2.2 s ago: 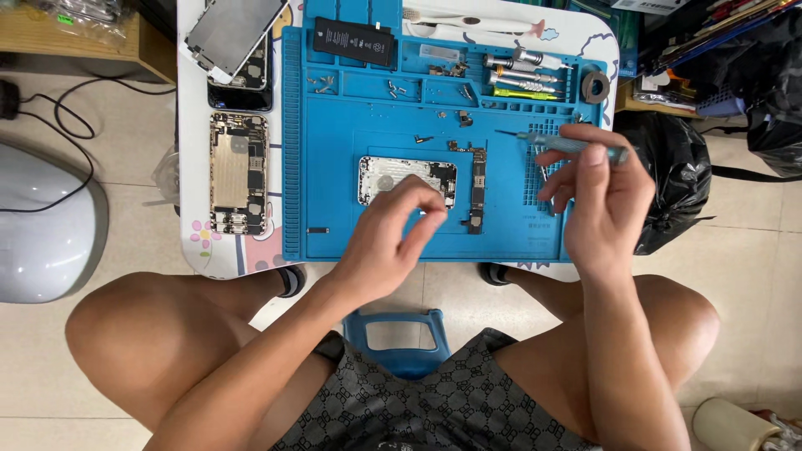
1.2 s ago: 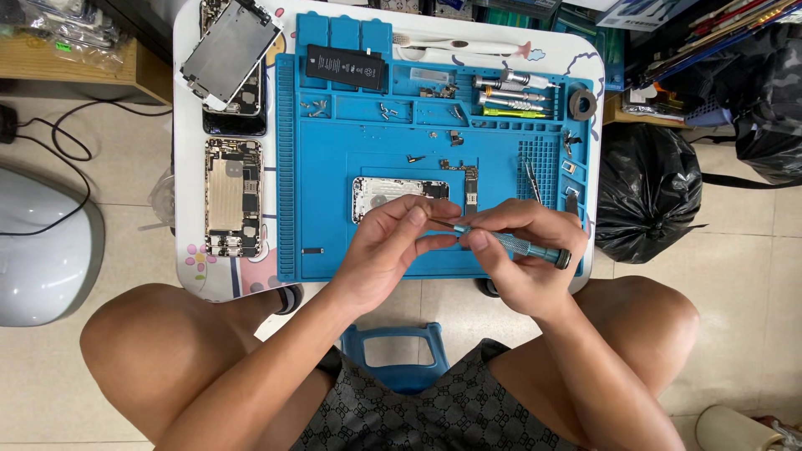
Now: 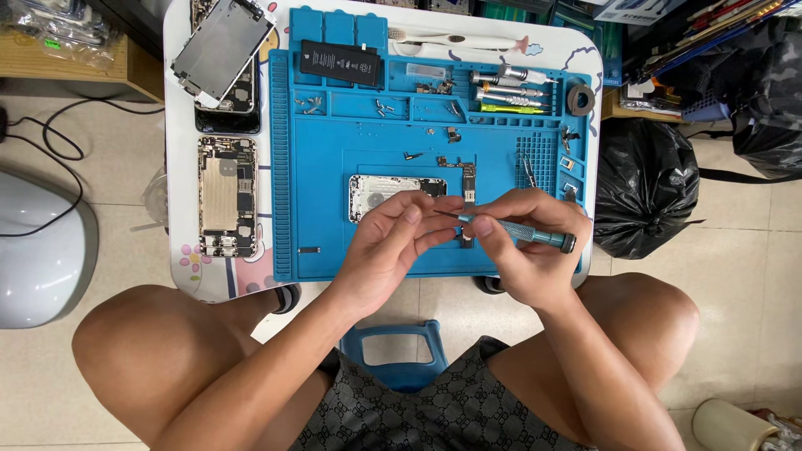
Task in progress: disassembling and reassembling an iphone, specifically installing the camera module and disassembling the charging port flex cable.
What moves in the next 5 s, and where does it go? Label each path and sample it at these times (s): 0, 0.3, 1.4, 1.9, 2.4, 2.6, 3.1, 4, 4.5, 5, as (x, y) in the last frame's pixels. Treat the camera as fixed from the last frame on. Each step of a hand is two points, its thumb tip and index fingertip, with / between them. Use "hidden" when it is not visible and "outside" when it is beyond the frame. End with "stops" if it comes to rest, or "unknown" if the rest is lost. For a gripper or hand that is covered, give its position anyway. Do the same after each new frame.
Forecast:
teal precision screwdriver: (511, 231) (527, 210) (481, 178) (488, 177) (523, 193) (515, 202) (511, 206) (507, 203) stops
left hand: (420, 206)/(434, 203) (435, 212)/(440, 202) (428, 211)/(432, 204) (433, 207)/(432, 198) (452, 210)/(453, 191) (454, 216)/(452, 192) (447, 210)/(449, 203) (441, 204)/(445, 203) (440, 203)/(446, 205) (446, 215)/(447, 201)
right hand: (474, 216)/(480, 217) (498, 192)/(493, 204) (461, 169)/(460, 184) (465, 167)/(461, 187) (489, 186)/(486, 190) (476, 199)/(478, 196) (474, 201)/(473, 202) (461, 198)/(465, 201) stops

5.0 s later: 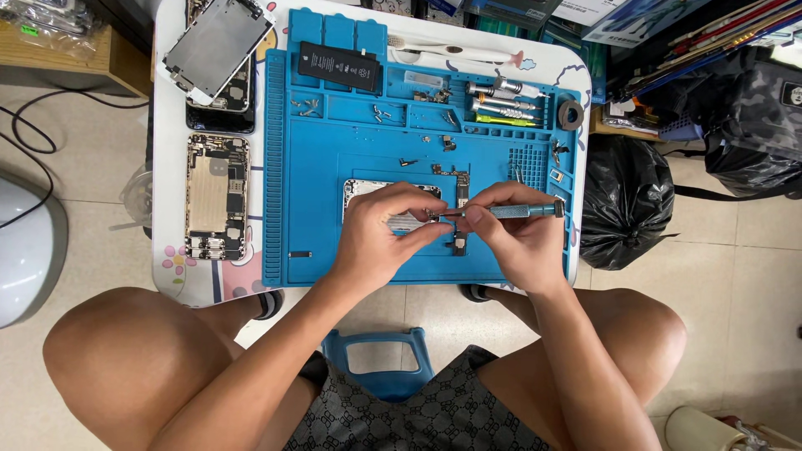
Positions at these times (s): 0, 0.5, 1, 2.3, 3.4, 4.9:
teal precision screwdriver: (505, 212) (483, 196) (472, 194) (465, 190) (458, 199) (458, 195)
left hand: (447, 223)/(448, 208) (431, 229)/(432, 208) (430, 225)/(429, 208) (428, 226)/(433, 210) (429, 225)/(433, 199) (427, 226)/(431, 200)
right hand: (462, 208)/(462, 209) (465, 195)/(462, 195) (456, 197)/(455, 196) (443, 195)/(461, 162) (457, 198)/(458, 193) (455, 195)/(467, 194)

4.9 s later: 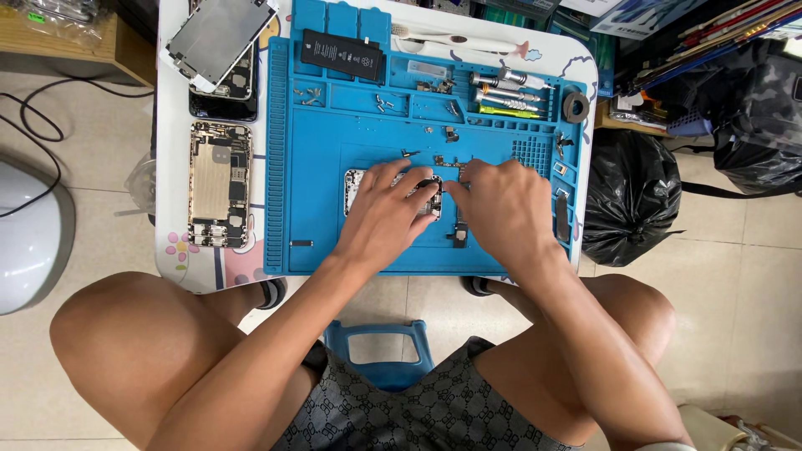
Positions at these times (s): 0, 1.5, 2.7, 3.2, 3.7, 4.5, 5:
teal precision screwdriver: (462, 184) (553, 211) (526, 219) (532, 240) (522, 248) (524, 249) (517, 250)
left hand: (431, 216)/(435, 190) (411, 206)/(421, 201) (397, 242)/(395, 253) (429, 226)/(436, 230) (440, 225)/(448, 230) stops
right hand: (459, 184)/(471, 183) (523, 192)/(548, 206) (517, 194)/(507, 216) (530, 219)/(501, 233) (504, 234)/(488, 239) (501, 232)/(488, 240) (495, 235)/(483, 238)

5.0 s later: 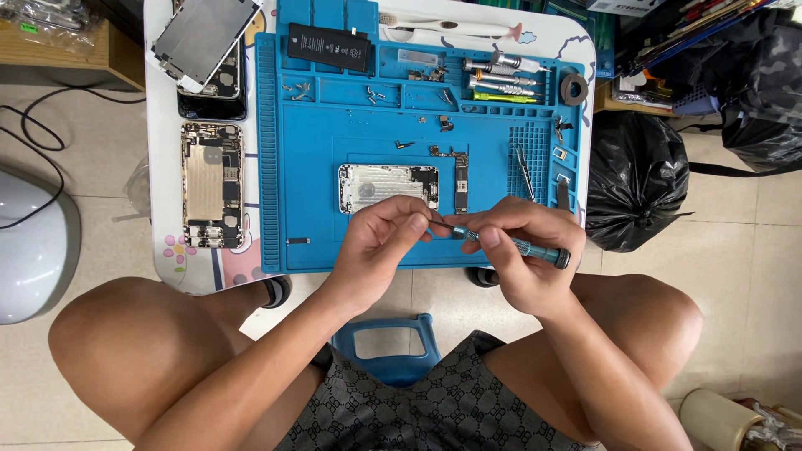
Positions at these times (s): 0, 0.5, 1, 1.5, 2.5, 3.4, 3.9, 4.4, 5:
teal precision screwdriver: (506, 242) (513, 239) (513, 236) (513, 240) (515, 185) (467, 187) (466, 185) (465, 185) (456, 192)
left hand: (426, 219)/(433, 221) (429, 220)/(437, 218) (434, 230)/(446, 214) (435, 234)/(438, 221) (425, 208)/(427, 199) stops
right hand: (482, 227)/(471, 231) (493, 221)/(479, 229) (492, 219)/(479, 227) (488, 224)/(476, 229) (486, 169)/(484, 185) (455, 186)/(453, 184) (450, 184)/(452, 181) (448, 185)/(450, 184) (444, 191)/(452, 189)

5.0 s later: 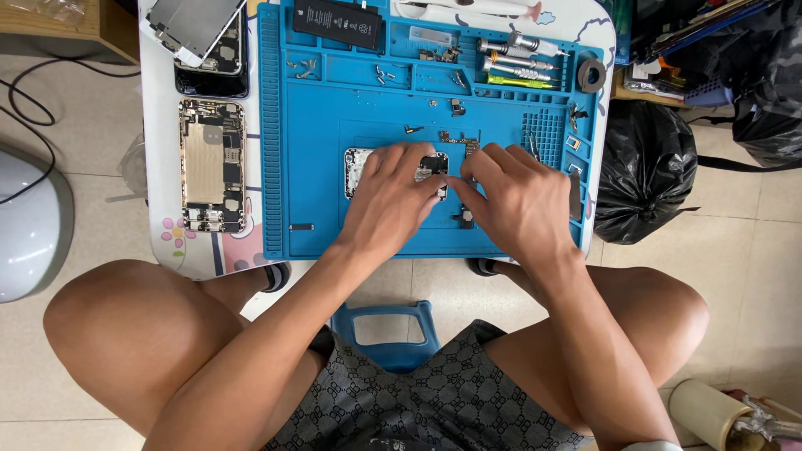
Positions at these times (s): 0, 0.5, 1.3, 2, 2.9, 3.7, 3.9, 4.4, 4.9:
teal precision screwdriver: (471, 179) (471, 180) (504, 177) (532, 183) (531, 183) (516, 178) (502, 183) (486, 185) (485, 186)
left hand: (432, 197)/(437, 186) (432, 198)/(440, 187) (434, 197)/(442, 176) (465, 194)/(468, 185) (458, 189)/(462, 184) (430, 197)/(432, 182) (429, 197)/(431, 189) stops
right hand: (458, 178)/(467, 176) (466, 178)/(472, 183) (486, 176)/(495, 169) (509, 181)/(521, 174) (507, 184)/(519, 172) (505, 179)/(506, 171) (489, 179)/(489, 175) (478, 184)/(476, 184) (476, 185)/(473, 185)

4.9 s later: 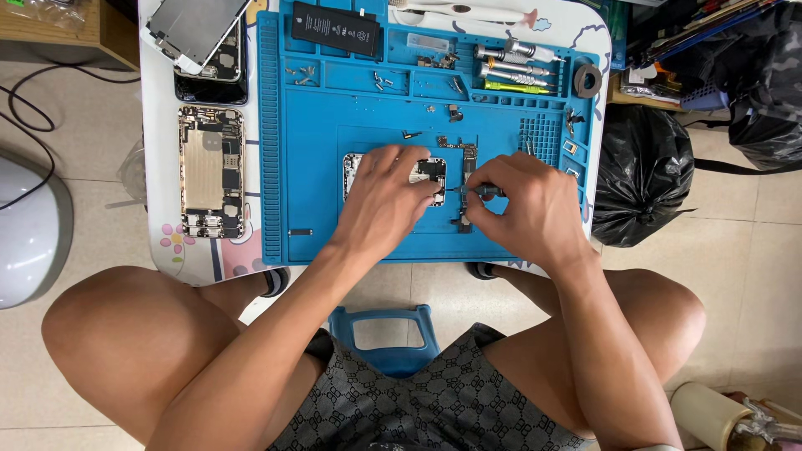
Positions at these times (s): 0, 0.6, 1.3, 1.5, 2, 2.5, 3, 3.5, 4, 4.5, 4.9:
teal precision screwdriver: (482, 189) (478, 186) (470, 186) (471, 184) (461, 182) (450, 181) (460, 184) (468, 188) (465, 187) (505, 185) (534, 189)
left hand: (425, 199)/(430, 194) (424, 198)/(430, 193) (425, 197)/(429, 193) (423, 198)/(429, 193) (423, 198)/(427, 196) (425, 198)/(428, 196) (422, 200)/(427, 194) (419, 207)/(427, 193) (403, 200)/(421, 195) (398, 197)/(421, 194) (397, 197)/(429, 191)
right hand: (473, 189)/(471, 189) (475, 179)/(481, 185) (467, 191)/(469, 182) (465, 184)/(478, 181) (461, 171)/(479, 179) (451, 178)/(452, 180) (460, 183)/(467, 181) (467, 195)/(467, 182) (460, 190)/(468, 183) (490, 179)/(495, 169) (508, 189)/(520, 180)

